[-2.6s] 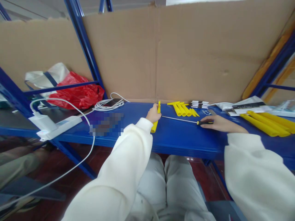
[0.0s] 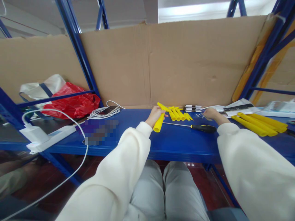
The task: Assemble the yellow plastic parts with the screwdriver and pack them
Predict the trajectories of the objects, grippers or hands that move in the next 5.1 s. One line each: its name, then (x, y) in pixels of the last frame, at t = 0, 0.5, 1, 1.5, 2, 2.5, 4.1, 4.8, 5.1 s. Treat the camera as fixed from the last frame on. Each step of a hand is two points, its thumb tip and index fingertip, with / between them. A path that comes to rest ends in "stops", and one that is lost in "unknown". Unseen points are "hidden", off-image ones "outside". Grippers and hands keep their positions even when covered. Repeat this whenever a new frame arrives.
yellow T-shaped plastic scraper: (160, 119) (198, 114) (188, 113) (178, 111) (176, 113) (178, 112) (178, 113) (180, 115) (180, 115)
left hand: (166, 111)/(164, 107) (200, 110)/(201, 107) unknown

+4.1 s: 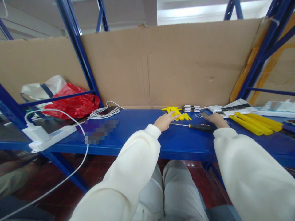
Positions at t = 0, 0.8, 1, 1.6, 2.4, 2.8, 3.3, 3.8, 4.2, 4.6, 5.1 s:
yellow T-shaped plastic scraper: (177, 113) (179, 115) (179, 115) (177, 113) (176, 113) (176, 113) (176, 113) (177, 108) (183, 107) (167, 108) (160, 113)
left hand: (166, 121)/(179, 116) (169, 120)/(180, 116) (169, 121)/(180, 119) (166, 118)/(175, 114) (166, 118)/(175, 114) (166, 118)/(174, 114) (167, 118)/(175, 111) (170, 119)/(175, 107) (173, 123)/(179, 119) (167, 117)/(169, 113) (166, 117)/(167, 113)
right hand: (200, 113)/(205, 114) (182, 115)/(172, 112) (184, 115)/(174, 112) (188, 114)/(187, 115) (188, 118)/(185, 119) (189, 114)/(189, 115) (190, 109)/(189, 110) (177, 107)/(181, 108) (192, 99)/(193, 100) (183, 104)/(185, 103) (181, 109)/(179, 109)

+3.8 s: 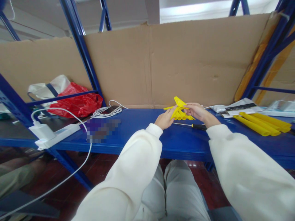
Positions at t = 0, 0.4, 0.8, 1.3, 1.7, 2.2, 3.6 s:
yellow T-shaped plastic scraper: (179, 107) (186, 106) (169, 108) (162, 112) (168, 112) stops
left hand: (172, 118)/(177, 106) (175, 122)/(181, 118) (169, 116)/(171, 113) (168, 116)/(169, 113) (169, 118)/(171, 114) (167, 115)/(165, 109) (134, 112)/(128, 107)
right hand: (179, 106)/(184, 107) (194, 99)/(196, 100) (186, 103)/(187, 103) (184, 109)/(182, 109) (182, 112)/(180, 112) (184, 113)/(181, 113) (186, 113)/(183, 113)

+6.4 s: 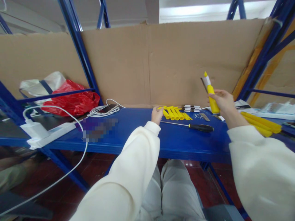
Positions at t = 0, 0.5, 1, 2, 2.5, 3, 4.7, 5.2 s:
yellow T-shaped plastic scraper: (211, 95) (168, 104) (166, 106) (150, 109) (147, 110) (150, 112) (158, 119) (160, 121)
black and white printed packaging sleeve: (206, 83) (168, 98) (168, 105) (162, 109) (166, 110) (174, 107) (230, 111) (230, 111)
small black and white blade case: hidden hidden hidden hidden hidden hidden (187, 106) (191, 101)
left hand: (163, 107)/(160, 105) (162, 101)/(158, 98) (169, 105)/(168, 105) (147, 102)/(152, 104) (152, 107)/(147, 104) (150, 109)/(142, 107) (158, 109)/(159, 111) (160, 110)/(161, 112)
right hand: (208, 95)/(212, 92) (169, 109)/(172, 96) (168, 113)/(171, 100) (168, 106)/(175, 112) (171, 104)/(178, 110) (180, 102)/(184, 106) (189, 105)/(193, 104) (197, 101)/(200, 99)

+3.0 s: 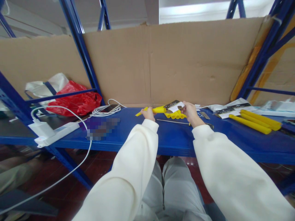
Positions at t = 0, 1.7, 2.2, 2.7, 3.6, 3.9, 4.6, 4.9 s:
screwdriver with black and yellow handle: (187, 123) (187, 123) (187, 123) (187, 123) (186, 119) (188, 113) stops
yellow T-shaped plastic scraper: (151, 111) (159, 118) (161, 120) (162, 120) (153, 120) (152, 120) stops
black and white printed packaging sleeve: (174, 106) (229, 109) stops
small black and white blade case: hidden (187, 105) (191, 100) (192, 101) (194, 104) stops
left hand: (151, 108)/(143, 106) (158, 108)/(160, 110) (160, 109)/(162, 111) (162, 109)/(163, 111) (155, 111)/(160, 113) stops
right hand: (180, 101)/(184, 105) (189, 104)/(193, 102) (197, 100)/(200, 98) unknown

